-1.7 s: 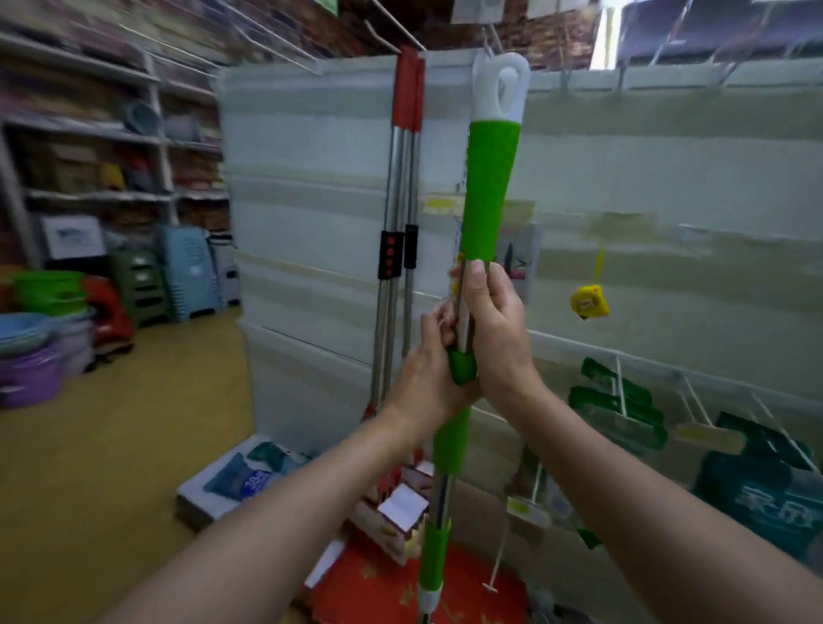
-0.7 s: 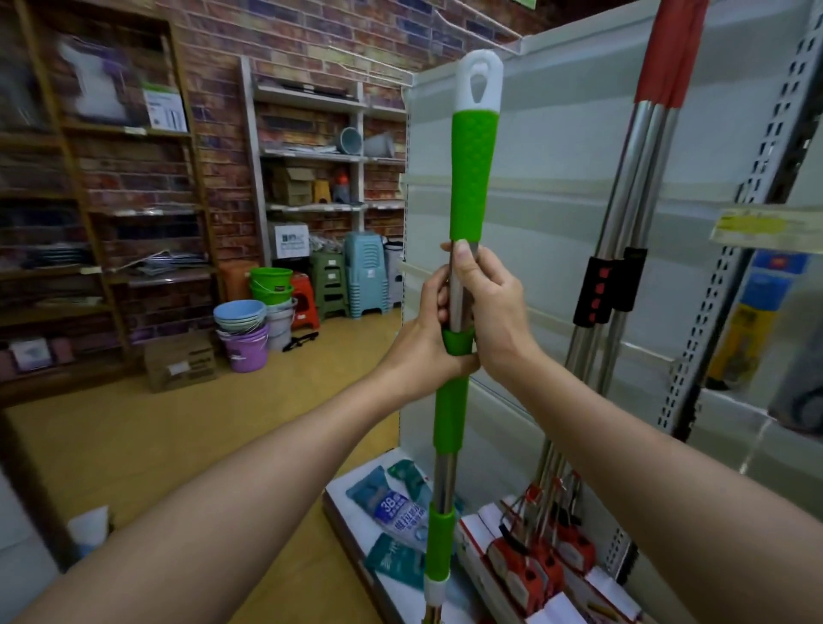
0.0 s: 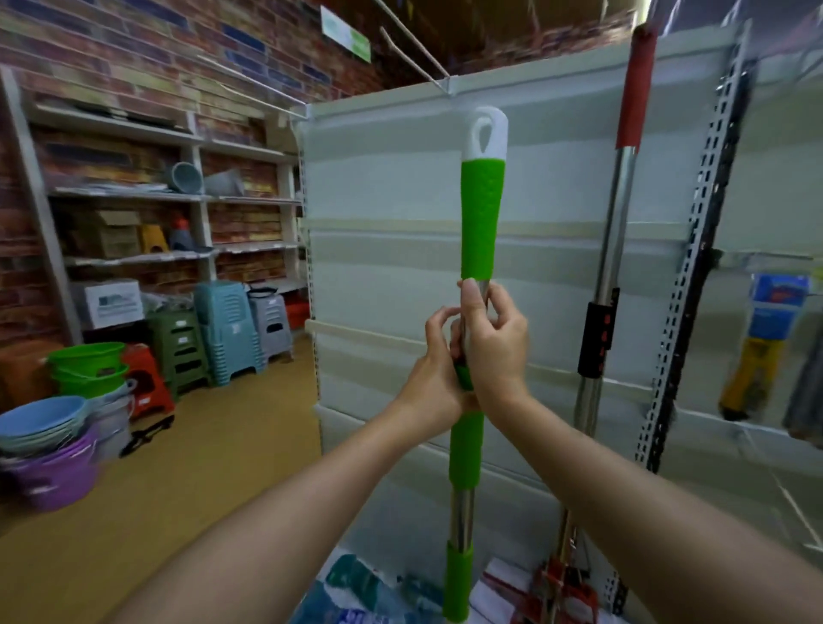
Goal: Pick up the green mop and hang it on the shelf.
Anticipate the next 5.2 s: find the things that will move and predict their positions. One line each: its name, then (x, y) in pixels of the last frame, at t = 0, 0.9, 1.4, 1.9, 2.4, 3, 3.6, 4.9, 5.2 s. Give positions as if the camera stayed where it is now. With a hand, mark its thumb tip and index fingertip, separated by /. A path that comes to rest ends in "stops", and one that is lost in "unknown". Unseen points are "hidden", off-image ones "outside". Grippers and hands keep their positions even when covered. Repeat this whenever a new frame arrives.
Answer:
green sponge mop: (464, 473) (408, 343) (369, 302) (371, 270) (383, 265) (389, 266) (389, 259) (402, 268) (403, 264)
left hand: (493, 380)/(457, 305) (438, 291)/(411, 230) (401, 257)/(381, 190) (398, 219)/(382, 145) (413, 213)/(385, 142) (420, 217)/(392, 150) (418, 210)/(394, 148) (427, 222)/(409, 162) (431, 221)/(411, 163)
right hand: (466, 281)/(455, 298) (405, 214)/(403, 232) (374, 175)/(372, 197) (370, 128)/(376, 150) (372, 52)/(395, 24) (386, 50)/(392, 28) (372, 68)/(392, 13) (393, 103)/(419, 54) (397, 112)/(418, 62)

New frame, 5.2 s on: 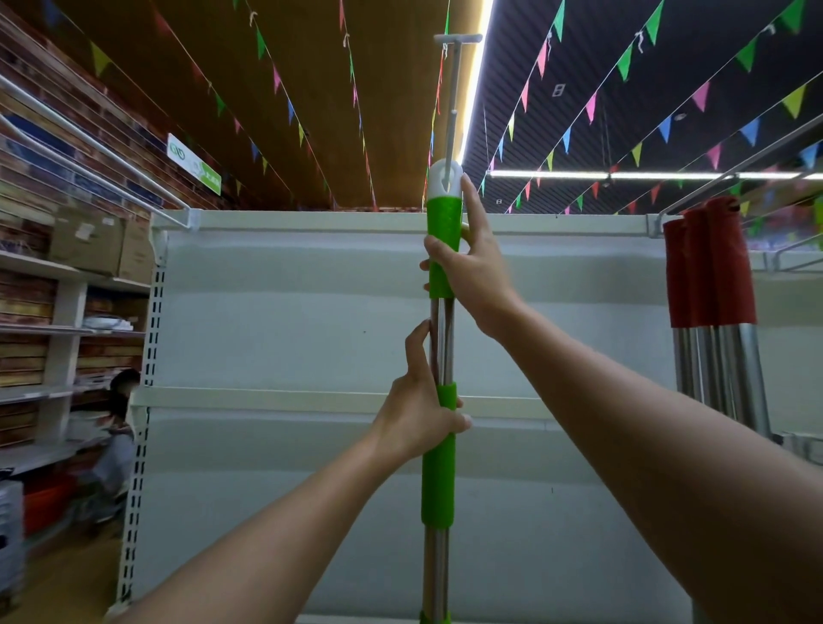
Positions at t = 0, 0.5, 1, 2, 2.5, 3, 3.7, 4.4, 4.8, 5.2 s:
green sponge mop: (437, 508) (438, 506) (447, 509) (430, 487) (441, 478) (449, 475) (437, 476) stops
left hand: (473, 415)/(434, 316) (474, 414)/(432, 321) (481, 415)/(439, 323) (451, 430)/(424, 338) (450, 425)/(430, 345) (451, 420)/(431, 345) (435, 419)/(424, 351) (444, 434)/(427, 362) (442, 442)/(425, 379) (445, 466)/(421, 412)
right hand: (425, 239)/(464, 177) (431, 234)/(467, 157) (439, 225)/(456, 165) (429, 294)/(455, 221) (433, 330)/(453, 254) (435, 329)/(454, 268) (433, 351)/(453, 288) (437, 367)/(451, 305) (437, 385)/(452, 327) (435, 438)/(461, 374)

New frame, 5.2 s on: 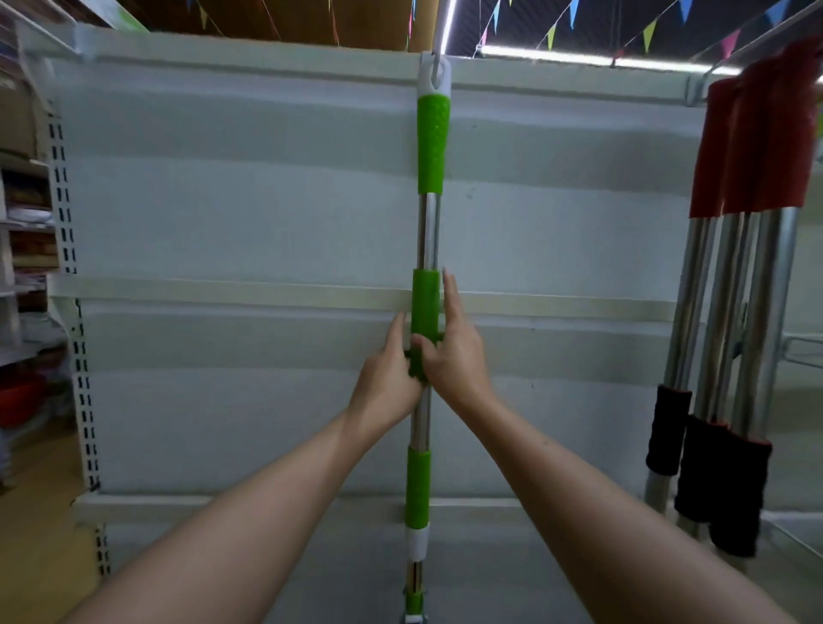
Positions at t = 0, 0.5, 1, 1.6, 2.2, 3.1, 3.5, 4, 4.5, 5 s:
green sponge mop: (423, 373) (449, 601) stops
left hand: (428, 362)/(403, 307) (417, 451)/(395, 367) (480, 588)/(445, 482) unknown
right hand: (418, 333)/(450, 263) (419, 409)/(435, 352) (527, 610)/(547, 515) unknown

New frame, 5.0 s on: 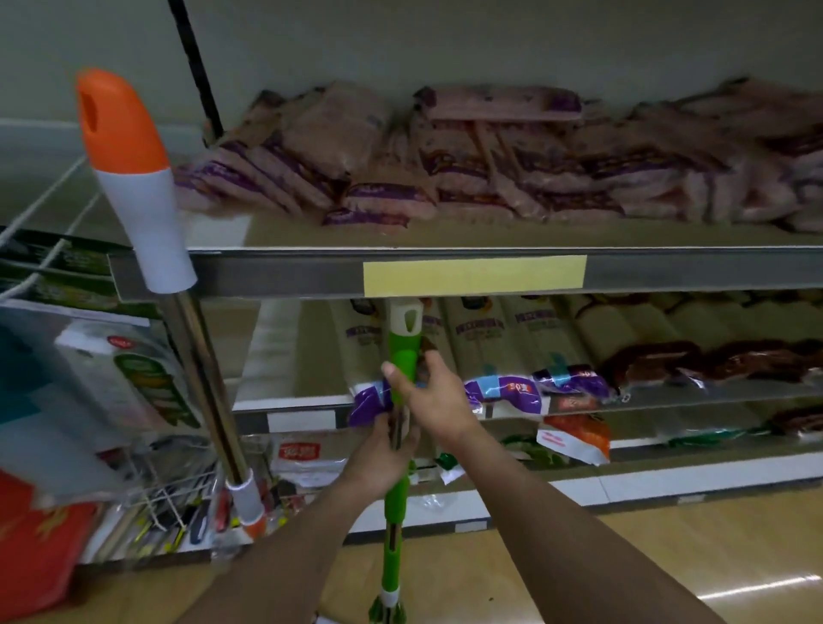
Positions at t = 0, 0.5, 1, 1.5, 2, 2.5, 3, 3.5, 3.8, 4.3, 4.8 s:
green sponge mop: (395, 512) (394, 544) (381, 609) outside outside outside outside hidden hidden hidden hidden
left hand: (418, 425)/(409, 422) (399, 486)/(406, 491) (377, 606)/(378, 599) outside outside outside unknown
right hand: (382, 364)/(399, 367) (380, 410)/(395, 394) (312, 575)/(368, 489) outside/(369, 604) outside unknown

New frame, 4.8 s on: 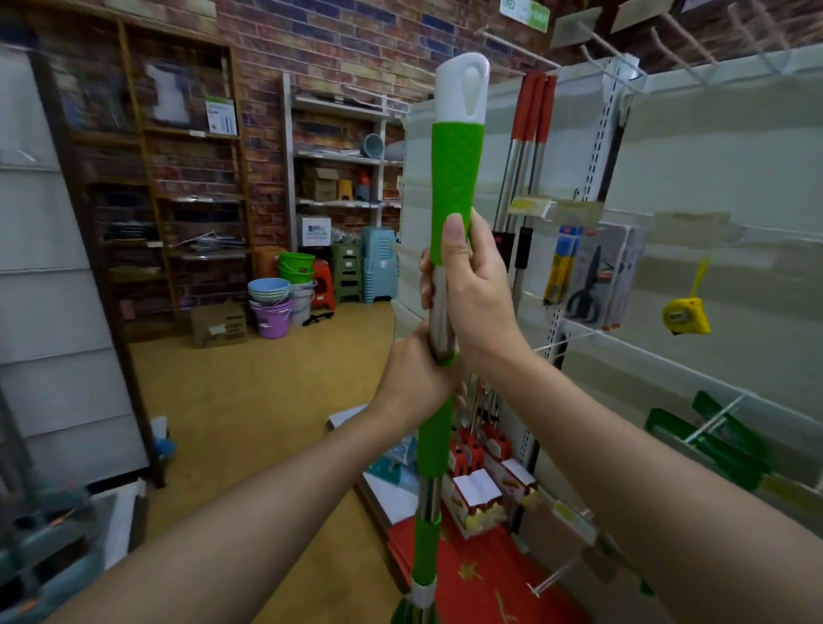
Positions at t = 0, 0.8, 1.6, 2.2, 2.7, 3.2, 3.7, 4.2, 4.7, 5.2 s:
green sponge mop: (432, 463) (342, 333) (369, 270) (361, 238) (373, 228) (387, 206) (393, 199) (402, 201) (411, 199) (421, 207)
left hand: (453, 362)/(453, 356) (387, 281)/(385, 241) (396, 236)/(397, 220) (383, 208)/(390, 185) (392, 199)/(399, 181) (402, 175)/(408, 158) (406, 166)/(413, 150) (413, 166)/(420, 152) (421, 163)/(424, 151) (432, 172)/(439, 159)
right hand: (446, 218)/(432, 219) (361, 166)/(365, 165) (379, 165)/(379, 168) (374, 150)/(375, 150) (382, 147)/(387, 147) (389, 122)/(395, 121) (396, 115)/(400, 112) (407, 115)/(416, 113) (415, 112)/(424, 110) (430, 128)/(437, 126)

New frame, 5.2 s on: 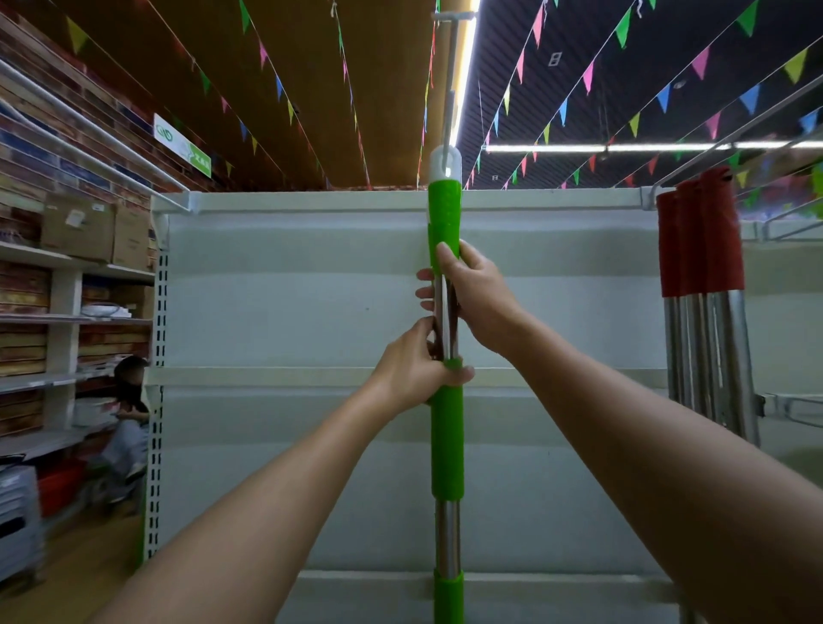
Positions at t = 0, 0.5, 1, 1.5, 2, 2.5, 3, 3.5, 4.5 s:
green sponge mop: (447, 482) (440, 462) (450, 454) (450, 455) (448, 469) (446, 456) stops
left hand: (476, 369)/(452, 329) (458, 387)/(434, 345) (453, 388)/(437, 347) (461, 399)/(435, 347) (459, 477)/(445, 414) (449, 556)/(437, 478) (459, 549)/(442, 476) (457, 547)/(429, 475) (465, 573)/(435, 495)
right hand: (438, 250)/(432, 247) (438, 327)/(445, 264) (431, 372)/(438, 294) (435, 378)/(453, 304) (430, 439)/(456, 395) (436, 539)/(454, 504) (438, 595)/(453, 519) (430, 592)/(439, 527) outside/(476, 619)

